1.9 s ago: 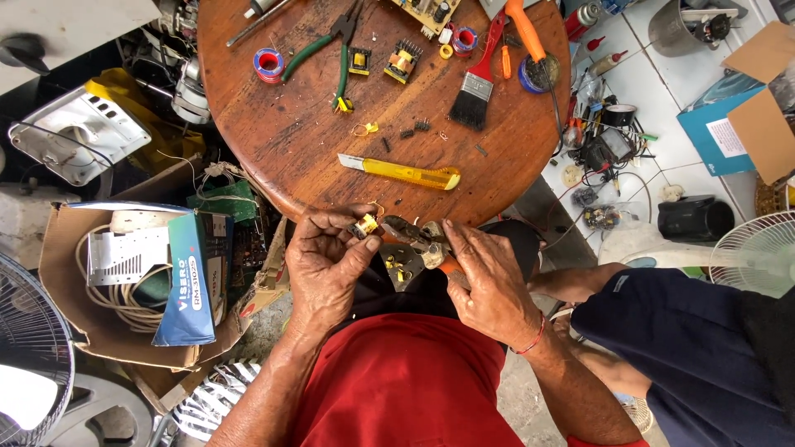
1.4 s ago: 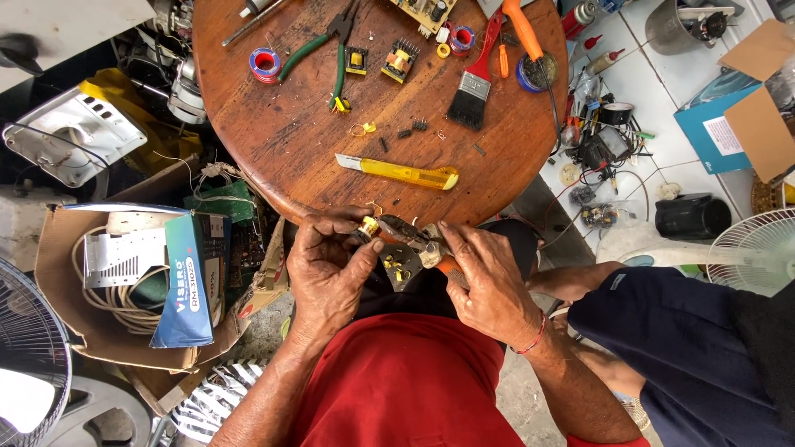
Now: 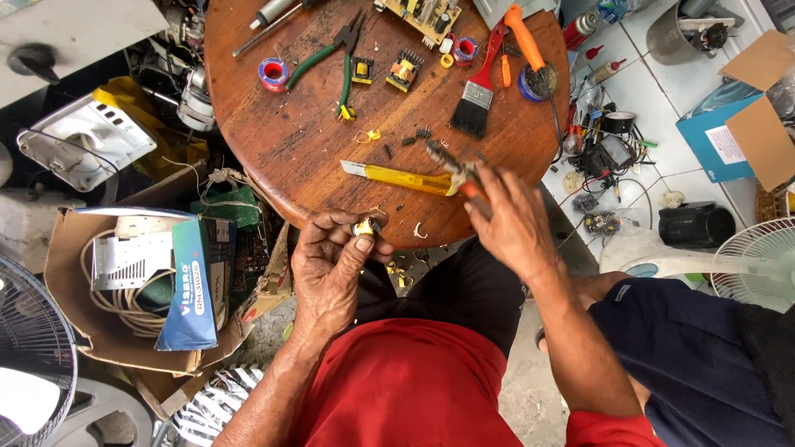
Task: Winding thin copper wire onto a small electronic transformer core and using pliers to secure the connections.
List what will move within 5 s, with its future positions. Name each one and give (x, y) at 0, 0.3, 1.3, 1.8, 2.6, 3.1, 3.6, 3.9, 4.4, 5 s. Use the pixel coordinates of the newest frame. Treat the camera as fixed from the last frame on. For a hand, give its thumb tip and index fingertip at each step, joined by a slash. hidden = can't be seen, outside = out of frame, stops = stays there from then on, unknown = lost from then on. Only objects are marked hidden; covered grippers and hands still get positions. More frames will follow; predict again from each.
orange-handled pliers: (463, 175) (457, 152) stops
yellow utility knife: (400, 178) (400, 178) (400, 178) (400, 178) (414, 161) (403, 264) (398, 267) (399, 266) (402, 267) (423, 268)
left hand: (368, 238)/(356, 220) (366, 240)/(354, 225) (381, 245)/(367, 226) (382, 246)/(366, 230) (346, 229)/(346, 208) (363, 233)/(349, 206) (375, 238)/(360, 210) (377, 238)/(363, 213) (380, 249)/(361, 226) (367, 245)/(355, 224)
right hand: (467, 206)/(478, 163) (454, 180)/(469, 142) (393, 236)/(386, 226) (393, 240)/(389, 229) (416, 177)/(414, 142) (411, 275)/(397, 239) (396, 271)/(380, 228) (402, 270)/(386, 229) (411, 267)/(392, 233) (423, 273)/(400, 232)

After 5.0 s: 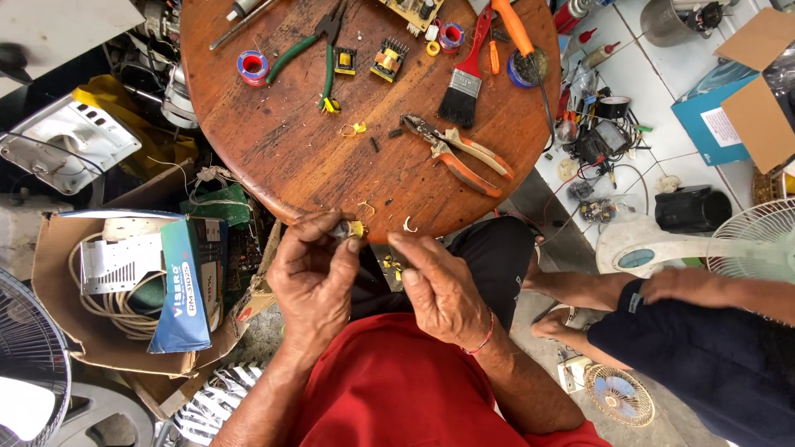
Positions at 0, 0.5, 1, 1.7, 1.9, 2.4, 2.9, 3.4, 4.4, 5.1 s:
small yellow transformer core: (352, 230) (358, 236) (365, 236) (370, 234) (368, 232) (366, 233) (366, 235) (357, 240) (361, 234) (366, 235)
yellow utility knife: (407, 264) (387, 263) (395, 268) (393, 267) (392, 264) (397, 261) (395, 261) (440, 243) (388, 261) (394, 260)
left hand: (353, 241)/(340, 221) (356, 245)/(353, 215) (378, 261)/(363, 213) (379, 245)/(377, 215) (373, 242)/(373, 207) (374, 242)/(369, 206) (369, 245)/(362, 209) (357, 251)/(353, 216) (364, 245)/(354, 224) (367, 247)/(357, 216)
right hand: (410, 269)/(385, 228) (389, 273)/(361, 229) (401, 273)/(365, 239) (404, 264)/(377, 235) (399, 260)/(371, 227) (399, 272)/(384, 236) (395, 271)/(379, 237) (439, 254)/(437, 214) (391, 273)/(382, 243) (395, 270)/(383, 241)

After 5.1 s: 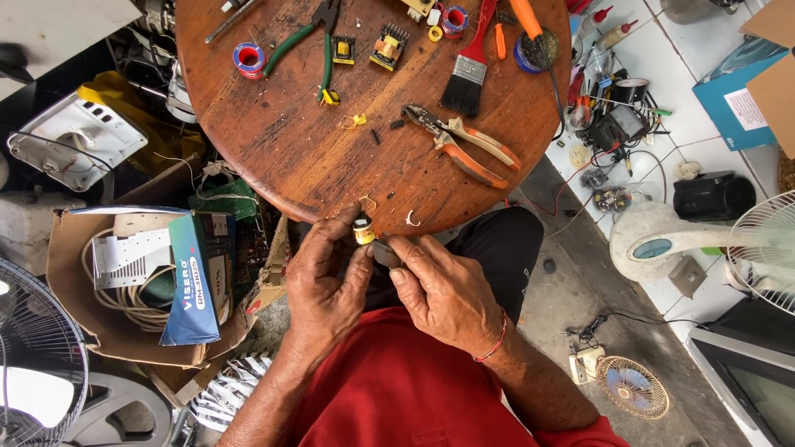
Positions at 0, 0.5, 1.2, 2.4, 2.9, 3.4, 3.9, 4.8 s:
small yellow transformer core: (363, 231) (363, 229) (366, 236) (377, 245) (378, 240) (377, 235) (374, 236) (384, 240)
yellow utility knife: (390, 257) (400, 257) (394, 258) (400, 261) (394, 254) (417, 254) (401, 256) (426, 241)
left hand: (365, 243)/(353, 212) (368, 246)/(344, 224) (370, 252)/(353, 234) (382, 261)/(371, 253) (381, 255)/(376, 250) (380, 250)/(361, 241) (377, 250)/(360, 239) (386, 251)/(376, 230)
right hand: (393, 267)/(381, 237) (400, 262)/(384, 224) (389, 263)/(370, 226) (397, 274)/(385, 238) (398, 264)/(388, 229) (420, 267)/(407, 222) (400, 266)/(383, 226) (404, 240)/(409, 224)

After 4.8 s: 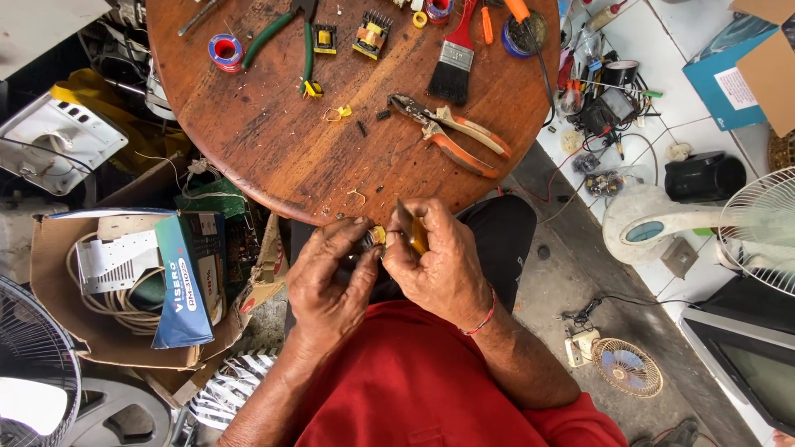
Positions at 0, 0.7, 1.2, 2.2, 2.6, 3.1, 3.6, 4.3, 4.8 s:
small yellow transformer core: (375, 236) (381, 244) (384, 226) (391, 223) (392, 231) (386, 227) (387, 231) (379, 233) (382, 238)
yellow utility knife: (417, 236) (410, 245) (413, 241) (444, 247) (437, 255) (420, 258) (414, 266) (429, 255) (420, 246)
left hand: (377, 248)/(366, 227) (385, 248)/(388, 234) (383, 236)/(366, 216) (391, 234)/(380, 214) (389, 241)/(381, 215) (390, 240)/(387, 207) (398, 242)/(392, 215) (379, 242)/(375, 211) (384, 249)/(386, 219)
right hand: (395, 236)/(400, 219) (397, 238)/(398, 224) (399, 233)/(403, 222) (413, 227)/(406, 206) (409, 242)/(404, 228) (401, 257)/(392, 236) (390, 254)/(395, 246) (396, 243)/(395, 227) (402, 229)/(409, 222)

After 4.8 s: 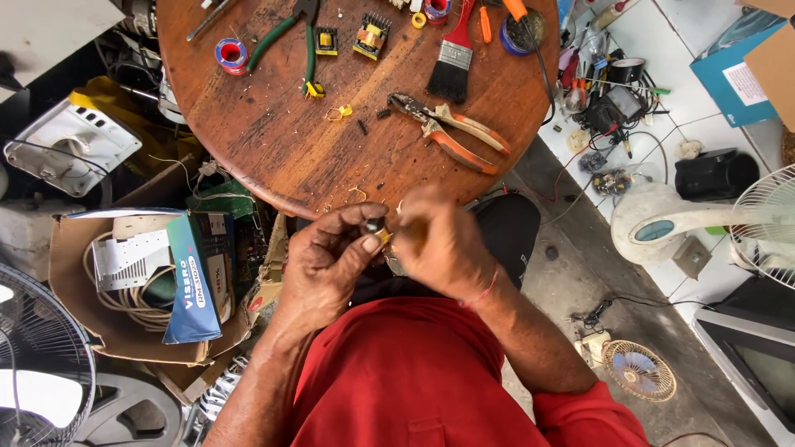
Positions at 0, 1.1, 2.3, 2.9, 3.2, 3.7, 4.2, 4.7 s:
small yellow transformer core: (378, 230) (371, 234) (354, 225) (349, 236) (349, 229) (355, 230) stops
yellow utility knife: (416, 238) (427, 231) (385, 248) stops
left hand: (379, 241)/(382, 211) (376, 244)/(381, 219) (356, 236)/(346, 211) (351, 247)/(337, 227) (347, 238)/(340, 214) (347, 238)/(342, 214) (356, 240)/(347, 220) (358, 240)/(355, 221)
right hand: (399, 222)/(405, 214) (411, 215)/(409, 209) (380, 257)/(362, 220) (396, 257)/(370, 235) (378, 255)/(354, 223) (383, 264)/(363, 223) (392, 258)/(364, 226) (391, 253)/(363, 226)

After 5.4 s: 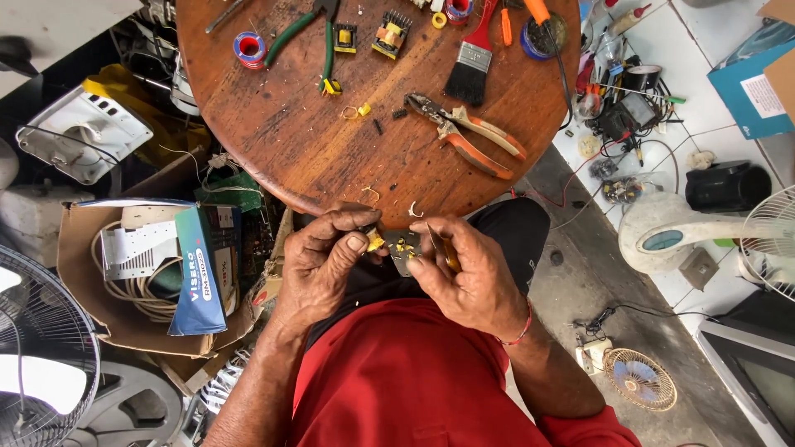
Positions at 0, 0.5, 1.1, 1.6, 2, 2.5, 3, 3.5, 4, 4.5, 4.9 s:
small yellow transformer core: (374, 240) (379, 240) (386, 234) (379, 227) (339, 222) (337, 211) (349, 222) (351, 227) (352, 227) (358, 229) (361, 231)
yellow utility knife: (448, 256) (432, 252) (437, 248) (437, 243) (418, 159) (402, 146) (414, 153) stops
left hand: (360, 235)/(374, 213) (358, 239)/(390, 223) (379, 237)/(382, 211) (379, 235)/(381, 212) (328, 229)/(334, 202) (325, 221)/(326, 195) (340, 229)/(338, 206) (347, 229)/(344, 205) (346, 230)/(345, 208) stops
right hand: (412, 263)/(413, 224) (395, 244)/(395, 229) (408, 245)/(409, 221) (410, 236)/(421, 204) (385, 162)/(375, 136) (400, 157)/(395, 144) (366, 238)/(354, 225) (377, 247)/(358, 240) (381, 251)/(351, 243) (382, 244)/(368, 242) (400, 227)/(387, 216)

